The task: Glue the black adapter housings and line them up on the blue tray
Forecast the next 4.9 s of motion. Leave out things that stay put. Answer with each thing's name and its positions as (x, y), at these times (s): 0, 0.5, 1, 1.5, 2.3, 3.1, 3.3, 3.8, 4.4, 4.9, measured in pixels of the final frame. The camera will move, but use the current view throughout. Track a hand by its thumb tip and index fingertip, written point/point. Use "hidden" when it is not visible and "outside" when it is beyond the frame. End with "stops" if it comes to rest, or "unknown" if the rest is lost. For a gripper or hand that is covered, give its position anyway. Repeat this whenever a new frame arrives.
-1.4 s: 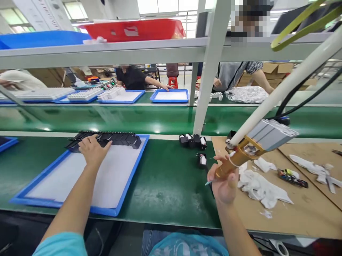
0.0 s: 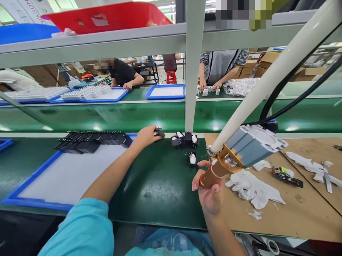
gold glue dispenser: (220, 169) (222, 166) (219, 166) (221, 166) (195, 167) (194, 166) (193, 166) (188, 170) (207, 166) (210, 165)
black adapter housing: (159, 132) (143, 192) (147, 193) (133, 197) (151, 196) (151, 201) (152, 200) (158, 201) (150, 193) (151, 192)
left hand: (163, 138)/(158, 134) (159, 186)/(154, 176) (166, 186)/(161, 176) (156, 186)/(151, 168) (165, 193)/(161, 184) (166, 201)/(162, 190) (166, 200)/(163, 189) (172, 199)/(169, 190) (159, 197)/(160, 180) (156, 191)/(161, 181)
right hand: (216, 184)/(209, 168) (215, 183)/(211, 165) (213, 183)/(210, 164) (214, 182)/(212, 164) (189, 182)/(183, 163) (187, 183)/(182, 162) (185, 183)/(180, 162) (180, 186)/(172, 174) (202, 179)/(195, 163) (206, 178)/(197, 168)

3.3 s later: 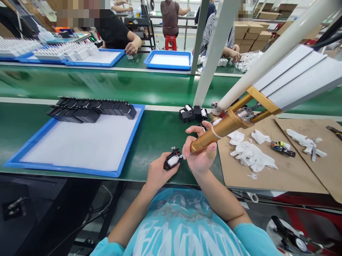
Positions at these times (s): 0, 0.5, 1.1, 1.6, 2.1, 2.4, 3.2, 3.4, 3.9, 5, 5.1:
gold glue dispenser: (221, 128) (219, 130) (234, 129) (236, 128) (236, 129) (237, 128) stops
black adapter housing: (172, 161) (177, 162) (171, 155) (171, 156) (171, 155) (173, 156) (174, 159) (173, 159) (176, 158) (166, 149) (167, 152)
left hand: (177, 164)/(173, 156) (183, 164)/(180, 156) (170, 162)/(170, 148) (167, 157)/(171, 149) (174, 154)/(176, 145) (174, 157)/(180, 149) (179, 159)/(179, 154) (179, 159)/(178, 156) (179, 160)/(182, 155) (169, 151)/(166, 141) (169, 153)/(167, 141)
right hand: (215, 143)/(204, 126) (211, 144)/(197, 136) (228, 140)/(219, 127) (230, 140)/(220, 133) (230, 140)/(221, 131) (231, 139)/(223, 130) (231, 139)/(223, 131) stops

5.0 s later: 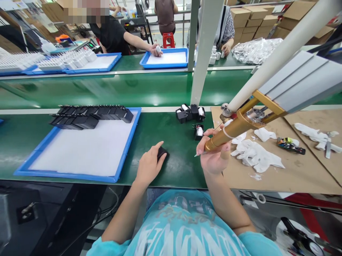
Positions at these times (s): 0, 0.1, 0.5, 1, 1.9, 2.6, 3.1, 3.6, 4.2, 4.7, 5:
black adapter housing: (162, 152) (164, 155) (162, 156) (159, 157) (157, 157) (155, 153) (162, 159) (151, 161) (102, 128) (84, 119) (91, 123)
left hand: (166, 154)/(163, 144) (166, 156)/(164, 144) (164, 159)/(165, 154) (160, 157)/(161, 152) (159, 160)/(157, 151) (162, 154)/(157, 146) (163, 155)/(162, 152) (146, 148)/(160, 149) (115, 129)/(108, 122) (107, 115)/(93, 105) (168, 121)/(170, 108)

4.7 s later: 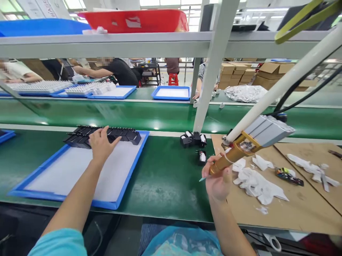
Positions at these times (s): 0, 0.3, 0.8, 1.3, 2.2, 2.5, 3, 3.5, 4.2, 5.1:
gold glue dispenser: (232, 156) (229, 156) (229, 157) (231, 156) (221, 158) (220, 159) (220, 160) (214, 161) (223, 157) (229, 157)
black adapter housing: (185, 140) (185, 140) (178, 152) (179, 181) (179, 187) (177, 191) (177, 190) (180, 191) (174, 184) (178, 187)
left hand: (120, 136)/(109, 127) (173, 145)/(176, 133) (180, 157)/(177, 152) (185, 189)/(182, 170) (184, 191)/(181, 180) (182, 194)/(180, 183) (182, 194)/(179, 184) (186, 194)/(185, 184) (180, 186)/(179, 173) (181, 187)/(185, 181)
right hand: (226, 167)/(221, 155) (225, 167)/(220, 158) (225, 167)/(220, 159) (226, 167)/(221, 159) (219, 170)/(207, 160) (217, 171)/(204, 155) (217, 173)/(205, 154) (210, 173)/(195, 164) (223, 170)/(210, 159) (230, 169)/(219, 161)

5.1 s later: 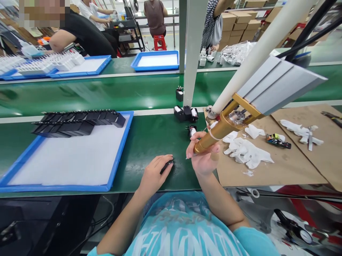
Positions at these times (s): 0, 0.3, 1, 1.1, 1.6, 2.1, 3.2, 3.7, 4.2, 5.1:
gold glue dispenser: (218, 131) (217, 131) (218, 132) (219, 131) (219, 132) (218, 130) (219, 131) (219, 133) (219, 132) (197, 131)
black adapter housing: (167, 166) (171, 164) (158, 164) (156, 163) (140, 158) (90, 126) (93, 127) stops
black adapter housing: (180, 93) (180, 93) (180, 93) (180, 93) (180, 93) (180, 93) (144, 94) (159, 156) (156, 157) (161, 164)
left hand: (171, 165)/(175, 159) (174, 167)/(176, 160) (152, 157)/(159, 149) (150, 158)/(156, 150) (143, 162)/(138, 145) (99, 130)/(86, 119) (144, 103)/(142, 99) (154, 160)/(156, 150) (163, 157)/(157, 141) (169, 163)/(163, 156)
right hand: (218, 144)/(207, 136) (218, 144)/(207, 137) (217, 143)/(208, 133) (217, 144)/(208, 133) (216, 144)/(207, 133) (215, 143)/(206, 136) (215, 147)/(205, 139) (217, 146)/(208, 135) (215, 145)/(207, 136) (195, 145)/(184, 133)

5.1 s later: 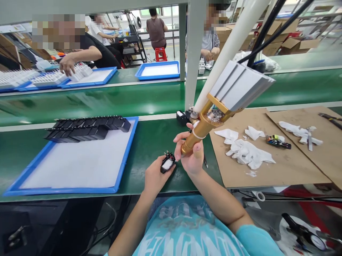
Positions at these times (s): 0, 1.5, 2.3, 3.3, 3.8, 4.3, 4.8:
gold glue dispenser: (200, 129) (195, 131) (234, 109) (223, 95) stops
black adapter housing: (167, 164) (169, 162) (161, 151) (180, 153) stops
black tweezers: (206, 162) (206, 162) (206, 162) (201, 156) (199, 156) (198, 155) (199, 153)
left hand: (173, 165)/(168, 158) (174, 166)/(172, 154) (165, 157)/(162, 150) (184, 161)/(184, 152) stops
right hand: (198, 143)/(188, 134) (198, 145)/(188, 133) (215, 134)/(227, 122) (190, 158)/(187, 156) (188, 158)/(184, 157) (189, 156)/(186, 156) (190, 155)/(187, 155)

